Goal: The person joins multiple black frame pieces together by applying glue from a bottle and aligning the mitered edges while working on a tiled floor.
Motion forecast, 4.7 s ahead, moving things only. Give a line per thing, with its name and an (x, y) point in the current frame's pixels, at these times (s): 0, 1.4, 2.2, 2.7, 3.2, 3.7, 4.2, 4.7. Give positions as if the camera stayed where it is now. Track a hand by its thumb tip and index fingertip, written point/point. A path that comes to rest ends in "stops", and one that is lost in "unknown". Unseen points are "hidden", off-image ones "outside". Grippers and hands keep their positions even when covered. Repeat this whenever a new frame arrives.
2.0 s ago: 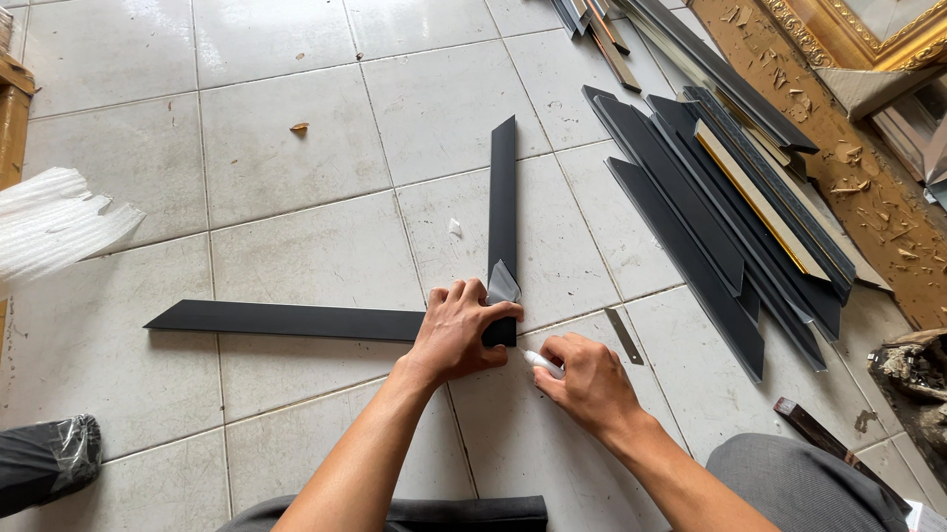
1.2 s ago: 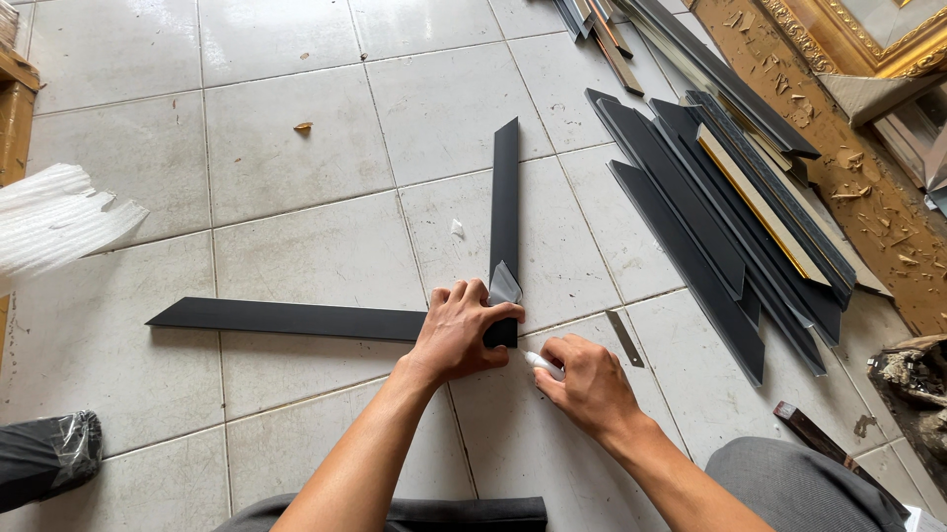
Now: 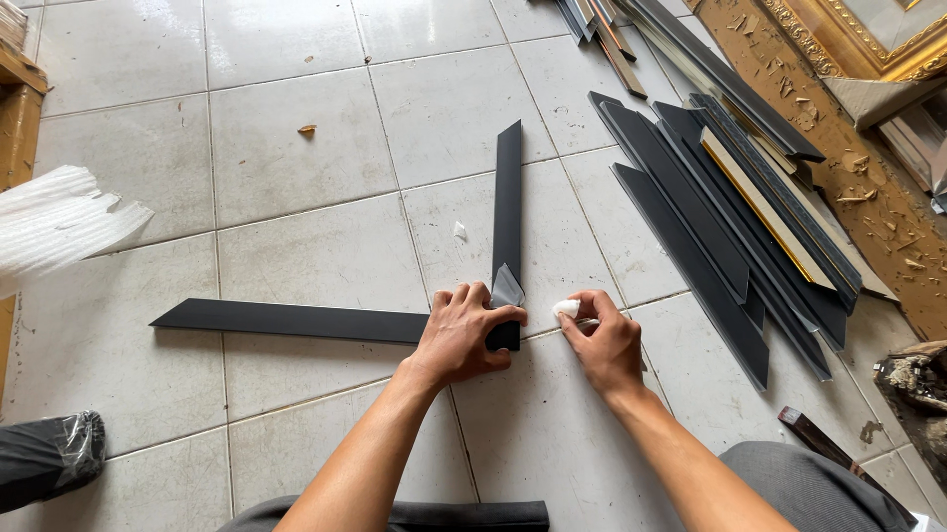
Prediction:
left hand: (504, 357)/(521, 318) (505, 358)/(520, 323) (528, 346)/(523, 349) (504, 329)/(470, 321) (452, 310)/(450, 313) (496, 295)/(493, 294) (479, 370)/(471, 309) (473, 354)/(466, 311)
right hand: (564, 318)/(571, 304) (527, 354)/(529, 343) (553, 335)/(541, 353) (558, 340)/(554, 384) (561, 339)/(536, 354) (553, 342)/(533, 352) (552, 341)/(533, 357) (536, 278)/(503, 290)

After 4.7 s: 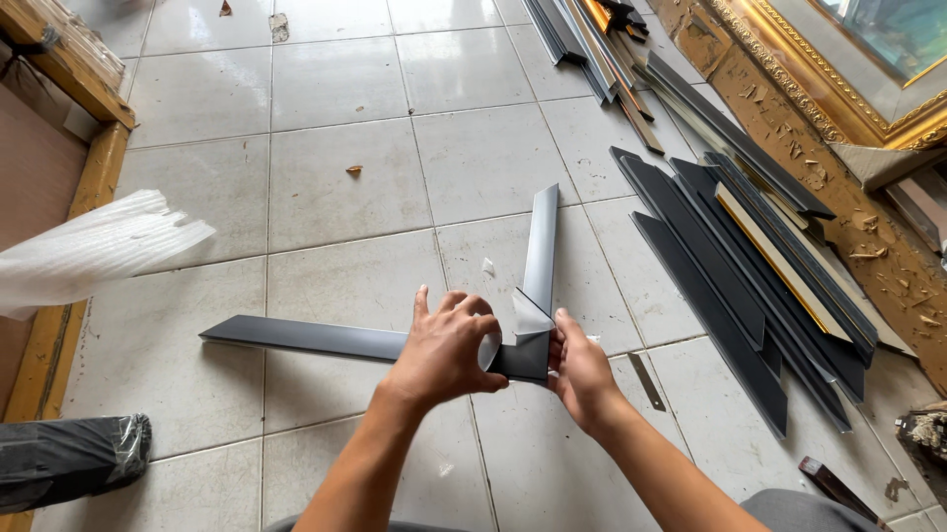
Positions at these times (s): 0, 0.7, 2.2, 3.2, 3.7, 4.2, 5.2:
L-shaped black frame section: (525, 358) (517, 328) (540, 349) (545, 351) (544, 351) (532, 350) (537, 364)
small white glue bottle: (593, 341) (593, 341) (593, 341) (593, 341) (593, 341) (587, 350) (576, 365)
left hand: (499, 384)/(494, 343) (468, 317)/(445, 305) (534, 364)/(553, 303) (532, 363)/(554, 303) (527, 363)/(553, 308) (519, 366)/(536, 305) (514, 374)/(555, 319)
right hand: (560, 315)/(528, 325) (550, 292)/(549, 300) (549, 382)/(566, 338) (550, 382)/(575, 334) (549, 381)/(574, 335) (564, 389)/(563, 320) (573, 374)/(567, 374)

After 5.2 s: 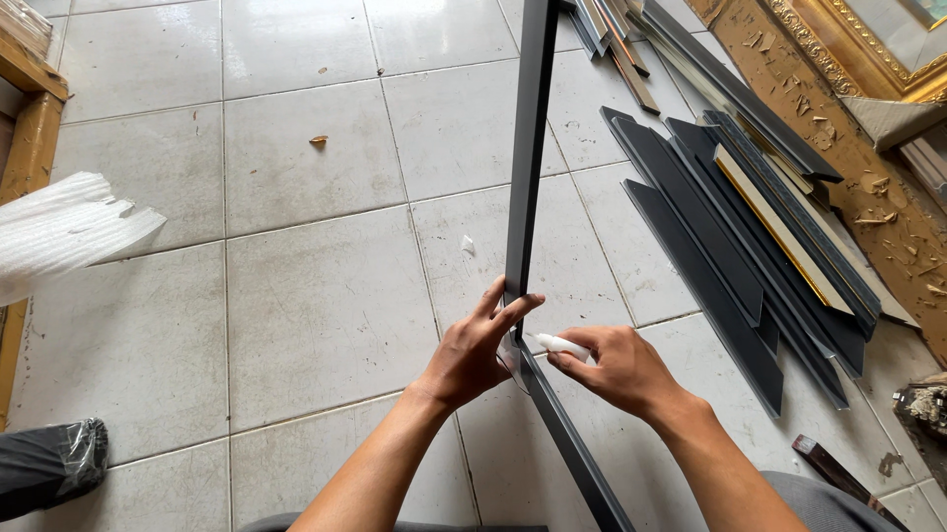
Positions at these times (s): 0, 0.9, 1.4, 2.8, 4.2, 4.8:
small white glue bottle: (562, 347) (561, 348) (560, 347) (594, 318) (570, 322) (570, 322)
right hand: (559, 356)/(553, 355) (553, 353)/(555, 357) (552, 351)/(559, 364) (579, 325)/(572, 329) (562, 356)/(551, 348) (542, 355)/(526, 329)

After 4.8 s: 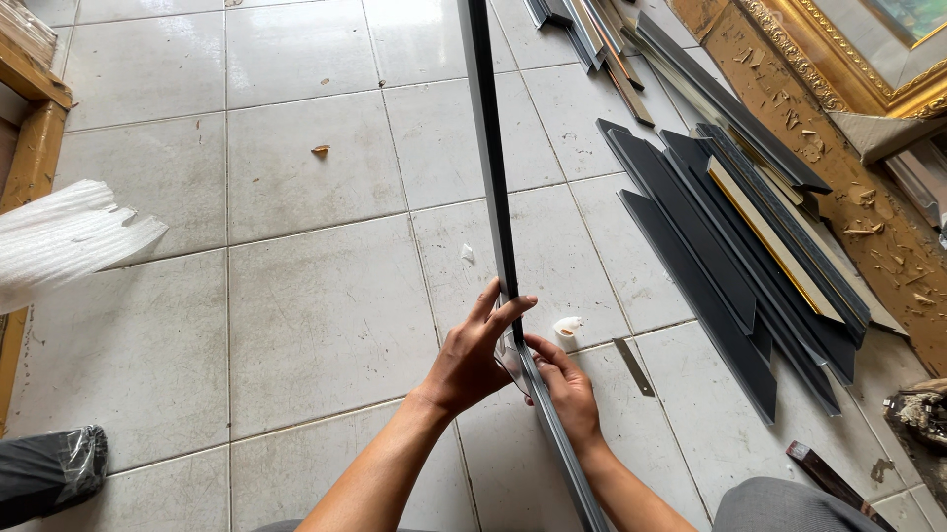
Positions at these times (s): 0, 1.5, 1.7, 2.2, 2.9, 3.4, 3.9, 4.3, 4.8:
L-shaped black frame section: (521, 347) (497, 333) (503, 337) (506, 324) (515, 342) stops
small white glue bottle: (567, 330) (567, 330) (567, 330) (578, 320) (568, 343) (568, 346) (571, 346) (574, 346) (579, 346)
left hand: (505, 352)/(528, 300) (512, 355)/(502, 276) (516, 360)/(498, 307) (513, 348)/(497, 296) (526, 365)/(514, 301) stops
right hand: (540, 362)/(524, 336) (525, 371)/(506, 340) (584, 342)/(573, 319) (565, 323)/(566, 316) (556, 352)/(547, 346) (548, 348)/(546, 346) (553, 349)/(554, 352) (559, 350)/(558, 351) (568, 348)/(563, 348)

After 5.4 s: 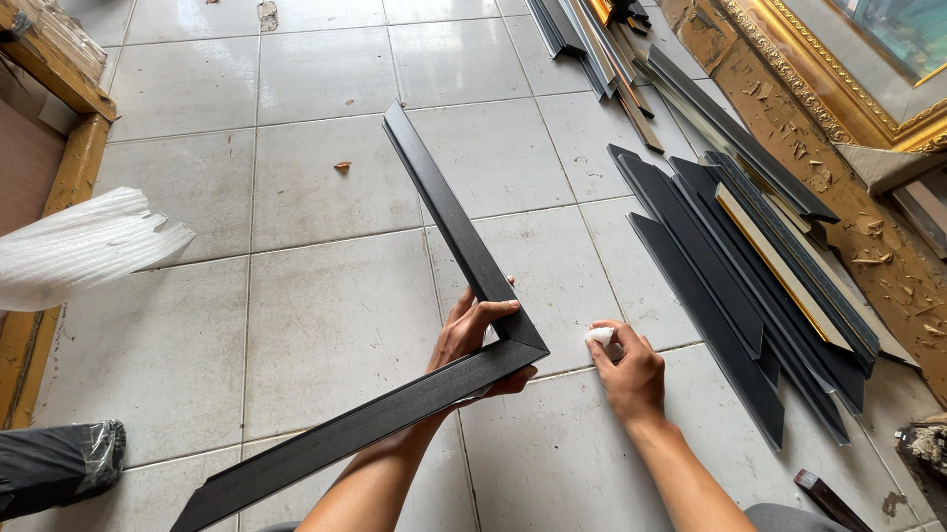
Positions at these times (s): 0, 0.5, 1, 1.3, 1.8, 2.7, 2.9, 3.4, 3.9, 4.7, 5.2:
L-shaped black frame section: (522, 346) (521, 346) (522, 346) (493, 336) (507, 350) (497, 331) (499, 336) (482, 328) stops
black mitered frame strip: (684, 259) (684, 259) (684, 259) (684, 259) (684, 259) (684, 259) (684, 259) (684, 259) (684, 259) (708, 274) (756, 285)
left hand: (530, 373)/(518, 309) (533, 373)/(515, 311) (534, 372)/(517, 316) (473, 306)/(483, 306) (487, 296)/(437, 244) (393, 277)/(397, 285) (401, 283)/(402, 293) (415, 285)/(386, 279) (717, 371)/(705, 335) (744, 395)/(737, 381) (780, 385)/(767, 371)
right hand: (590, 346)/(596, 331) (558, 373)/(546, 351) (571, 372)/(551, 354) (466, 418)/(489, 341) (639, 326)/(620, 275) (575, 326)/(581, 347) (564, 334)/(558, 351) (666, 325)/(653, 330) (747, 400)/(771, 376) (748, 375)/(777, 362) (845, 374)/(796, 393)

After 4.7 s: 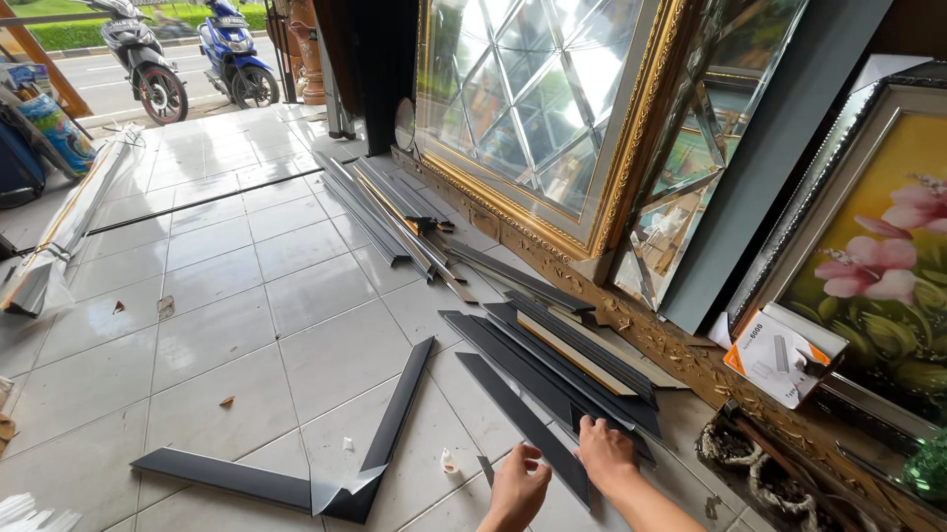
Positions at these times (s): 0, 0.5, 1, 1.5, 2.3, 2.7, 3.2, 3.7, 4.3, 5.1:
black mitered frame strip: (525, 383) (525, 380) (398, 383) outside outside outside outside outside outside outside
left hand: (541, 467)/(542, 458) (547, 447)/(547, 440) (469, 390)/(466, 404) (310, 503)/(325, 513) (334, 518)/(338, 514) (468, 402)/(454, 370) (573, 378)/(561, 350) (356, 484)/(350, 481) outside outside
right hand: (574, 451)/(588, 431) (592, 420)/(579, 449) (525, 449)/(516, 418) (364, 506)/(355, 497) (372, 521)/(359, 488) (487, 391)/(497, 381) (581, 393)/(587, 386) (381, 492)/(383, 479) outside outside

